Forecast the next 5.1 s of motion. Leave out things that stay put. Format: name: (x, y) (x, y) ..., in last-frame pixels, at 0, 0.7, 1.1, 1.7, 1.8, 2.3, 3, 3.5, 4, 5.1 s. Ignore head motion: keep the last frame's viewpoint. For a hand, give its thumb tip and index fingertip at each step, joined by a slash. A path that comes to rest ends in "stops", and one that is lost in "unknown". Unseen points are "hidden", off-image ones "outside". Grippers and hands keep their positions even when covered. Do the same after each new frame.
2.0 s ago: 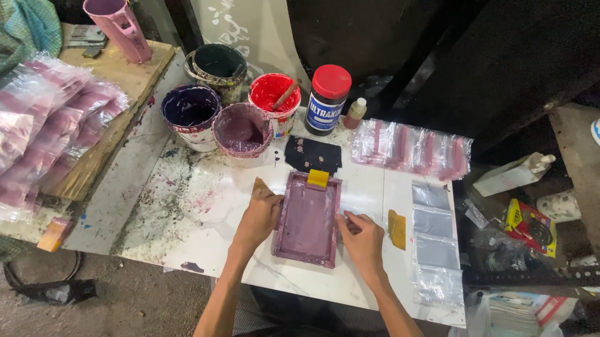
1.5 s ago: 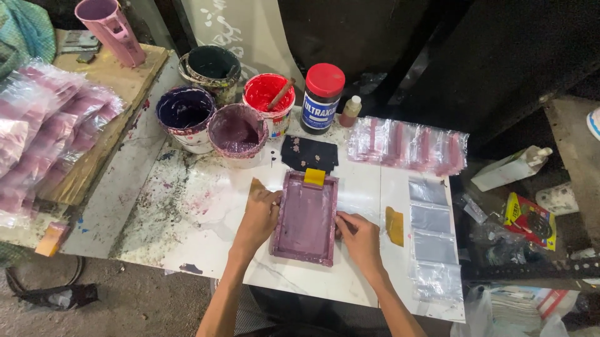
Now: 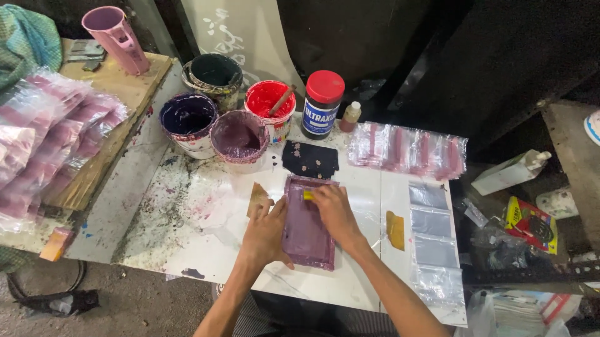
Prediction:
small yellow squeegee: (312, 195) (308, 188) (306, 195) (303, 244) (311, 227) (318, 192) (309, 249) (310, 192) (303, 233) (312, 188)
right hand: (312, 199)/(309, 197) (311, 190)/(307, 189) (307, 196)/(304, 195) (309, 255)/(301, 244) (320, 237)/(302, 227) (317, 194)/(317, 196) (317, 256)/(308, 246) (310, 193)/(308, 194) (306, 236)/(300, 241) (312, 190)/(309, 187)

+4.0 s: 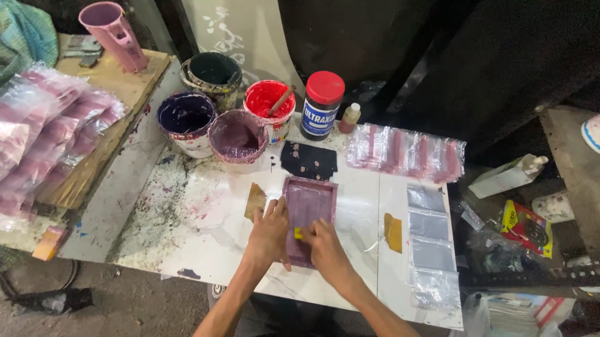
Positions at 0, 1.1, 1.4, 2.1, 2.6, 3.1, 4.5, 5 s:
small yellow squeegee: (303, 234) (312, 189) (312, 186) stops
left hand: (289, 268)/(288, 211) (289, 271)/(286, 211) (288, 269)/(286, 212) (269, 224)/(272, 205) (251, 224)/(268, 217) (254, 223)/(266, 226) stops
right hand: (305, 237)/(299, 242) (312, 191)/(309, 187) (313, 187)/(309, 184) (348, 211)/(343, 199) (326, 235)/(335, 219) stops

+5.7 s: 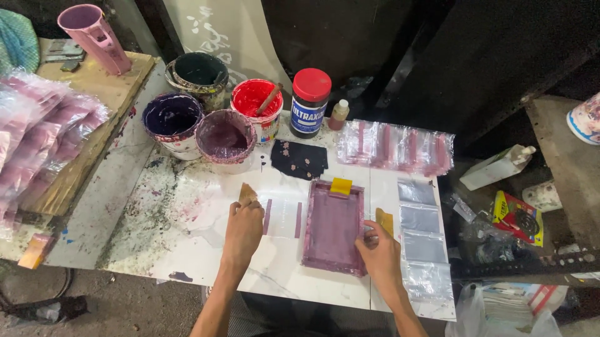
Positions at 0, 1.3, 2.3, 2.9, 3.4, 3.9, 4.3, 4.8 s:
small yellow squeegee: (341, 187) (341, 187) (341, 187) (341, 187) (341, 187) (341, 187) (335, 185) (331, 207)
left hand: (246, 220)/(258, 224) (249, 220)/(259, 223) (250, 218)/(260, 223) (250, 217)/(260, 221) (249, 219)/(260, 222) (316, 259)/(307, 211) (311, 274)/(304, 224) (311, 271)/(304, 226)
right hand: (357, 240)/(362, 223) (352, 240)/(357, 223) (353, 239)/(358, 222) (353, 239)/(357, 221) (353, 239)/(358, 221) (362, 216)/(361, 204) (342, 187)/(334, 173) (341, 217)/(328, 207)

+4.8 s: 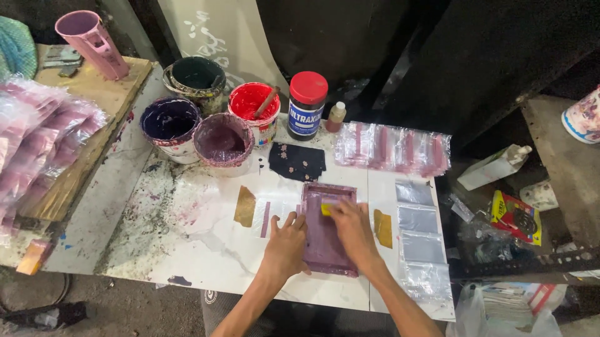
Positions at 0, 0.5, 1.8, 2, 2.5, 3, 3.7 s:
small yellow squeegee: (330, 210) (337, 215) (325, 254) (326, 248) (327, 193) (326, 213) (330, 252)
right hand: (340, 220)/(327, 209) (340, 223)/(330, 215) (330, 257)/(325, 258) (330, 252)/(326, 253) (327, 193)/(327, 195) (327, 218)/(325, 216) (353, 265)/(328, 254)

